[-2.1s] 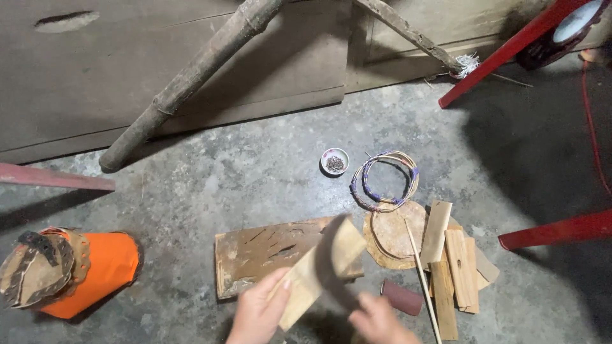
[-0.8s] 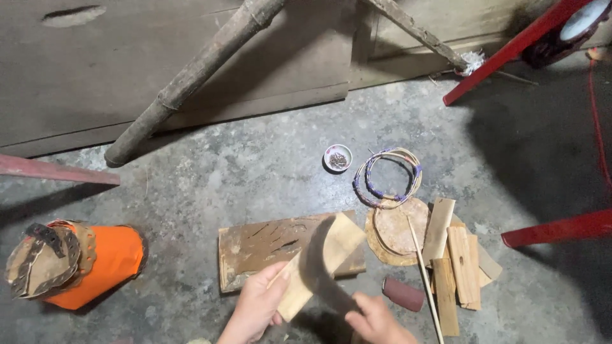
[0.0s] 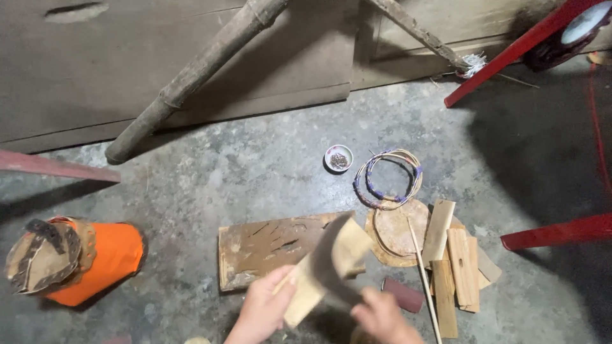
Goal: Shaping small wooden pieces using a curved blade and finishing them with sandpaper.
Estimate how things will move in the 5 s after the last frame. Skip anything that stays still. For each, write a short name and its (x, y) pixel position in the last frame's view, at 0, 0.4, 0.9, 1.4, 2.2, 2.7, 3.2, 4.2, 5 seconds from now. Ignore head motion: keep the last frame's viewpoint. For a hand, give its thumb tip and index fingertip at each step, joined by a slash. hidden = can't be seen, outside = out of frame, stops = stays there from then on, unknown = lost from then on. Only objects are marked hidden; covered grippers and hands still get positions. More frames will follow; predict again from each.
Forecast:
pale flat wooden slat: (319, 271) (309, 253) (339, 277) (333, 284) (246, 262) (308, 245) (306, 262) (306, 236) (304, 237)
dark curved blade: (326, 271) (338, 277) (329, 280) (332, 277) (426, 232) hidden hidden (374, 245) (326, 234)
left hand: (297, 279)/(303, 268) (282, 268)/(292, 262) (314, 279)/(320, 279) (307, 287)/(313, 292) (221, 280)/(231, 274) (290, 268)/(303, 259) (277, 258)/(299, 262) (300, 242)/(303, 236) (306, 245)/(303, 247)
right hand: (353, 309)/(357, 302) (355, 310)/(369, 312) (349, 323)/(361, 278) (349, 317)/(351, 289) (420, 269)/(429, 246) unknown

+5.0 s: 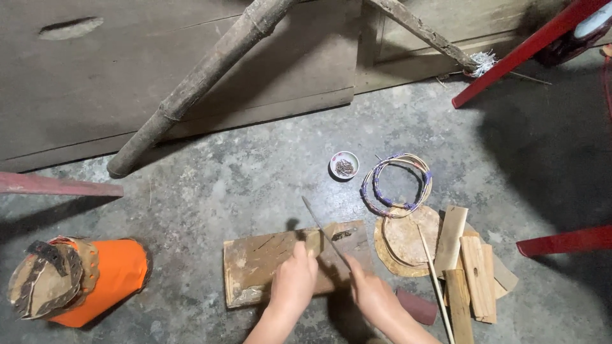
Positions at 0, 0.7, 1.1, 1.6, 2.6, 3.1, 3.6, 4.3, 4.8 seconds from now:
pale flat wooden slat: (308, 246) (302, 244) (312, 247) (318, 259) (309, 243) (312, 245) (308, 243) (303, 244) (302, 244)
dark curved blade: (331, 241) (325, 243) (348, 238) (366, 243) (361, 242) (340, 246) (329, 246) (326, 243) (323, 240)
left hand: (311, 254)/(307, 256) (307, 255)/(304, 254) (299, 258)/(294, 237) (309, 273)/(310, 247) (300, 258)/(300, 257) (311, 254)/(306, 254) (314, 257)/(310, 260) (301, 255)/(299, 258) (297, 254)/(294, 258)
right hand: (355, 287)/(345, 257) (355, 280)/(342, 255) (365, 272)/(357, 246) (380, 282)/(376, 260) (377, 287)/(374, 262) (364, 293)/(358, 266) (357, 297)/(351, 268) (362, 292)/(345, 258) (358, 285)/(344, 255)

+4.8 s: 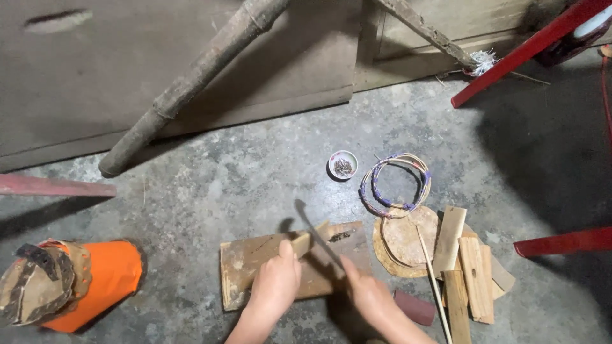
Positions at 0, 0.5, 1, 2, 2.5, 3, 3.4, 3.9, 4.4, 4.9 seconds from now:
pale flat wooden slat: (300, 246) (300, 245) (303, 245) (299, 247) (299, 247) (299, 247) (301, 252) (314, 285) (329, 302) (319, 312)
dark curved blade: (321, 241) (327, 241) (313, 250) (335, 234) (334, 236) (338, 236) (357, 239) (362, 259) (349, 269) (360, 264)
left hand: (295, 256)/(293, 260) (295, 257)/(293, 262) (294, 259)/(293, 263) (290, 257)/(288, 261) (290, 257)/(288, 260) (289, 257)/(287, 258) (284, 269)/(285, 254) (297, 291)/(303, 287) (310, 307)/(313, 305) (309, 313)/(316, 308)
right hand: (356, 287)/(343, 257) (356, 284)/(346, 255) (354, 295)/(339, 263) (361, 274)/(351, 248) (367, 278)/(353, 248) (370, 279)/(355, 249) (367, 275)/(366, 253) (374, 297)/(377, 284) (365, 308)/(381, 262) (372, 305)/(388, 257)

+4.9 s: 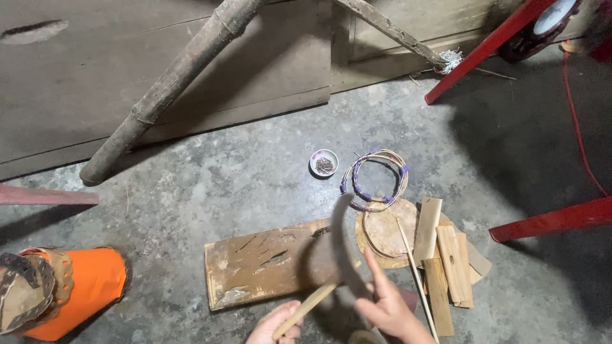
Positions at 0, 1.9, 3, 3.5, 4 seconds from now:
pale flat wooden slat: (306, 309) hidden (322, 291) (253, 266) (272, 267)
dark curved blade: (342, 258) (356, 256) (339, 266) (320, 270) (317, 270)
right hand: (355, 297)/(369, 250) (358, 299)/(353, 263) (346, 303)/(365, 256) (335, 302)/(351, 264) (342, 303)/(351, 265)

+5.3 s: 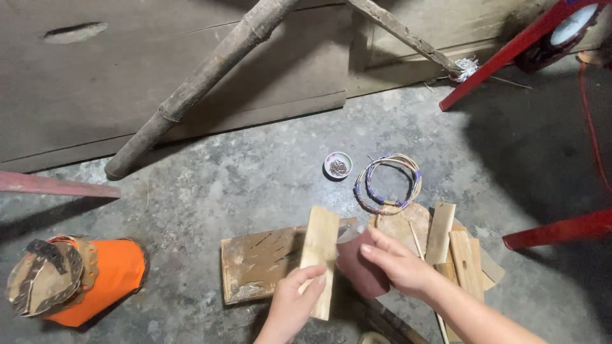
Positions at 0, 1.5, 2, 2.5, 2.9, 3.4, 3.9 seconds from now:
pale flat wooden slat: (318, 261) (306, 246) (307, 249) (314, 263) (310, 244) (313, 256) (313, 261)
maroon sandpaper with white backing: (363, 265) (310, 287) (317, 260) (340, 233) (306, 285) (325, 246) (345, 225)
left hand: (320, 281)/(326, 269) (294, 261)/(302, 242) (300, 263)/(306, 245) (303, 261)/(310, 246) (300, 256)/(306, 240) (304, 261)/(312, 246) (300, 262)/(310, 250)
right hand: (363, 248)/(350, 240) (321, 284)/(312, 270) (322, 280)/(313, 264) (330, 261)/(321, 250) (313, 305)/(303, 284) (327, 257)/(327, 243) (342, 251)/(336, 236)

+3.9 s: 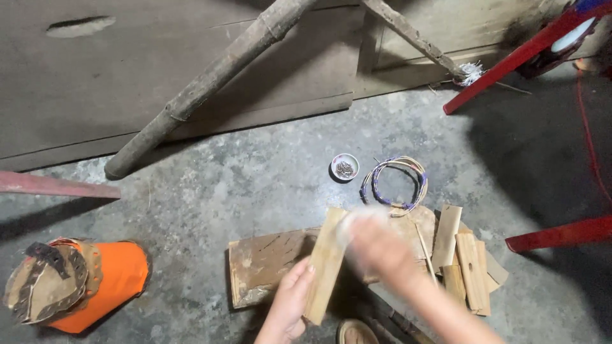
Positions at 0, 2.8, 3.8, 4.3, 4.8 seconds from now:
pale flat wooden slat: (325, 266) (326, 265) (325, 271) (327, 285) (328, 280)
maroon sandpaper with white backing: (360, 229) (361, 247) (390, 235) (343, 258) (351, 236)
left hand: (312, 267)/(321, 255) (314, 264)/(327, 271) (316, 273)/(324, 262) (327, 276)/(336, 279) (327, 279)/(334, 280)
right hand: (355, 256)/(349, 240) (358, 260)/(354, 253) (394, 235)/(387, 222) (341, 281)/(338, 267) (341, 263)/(338, 260)

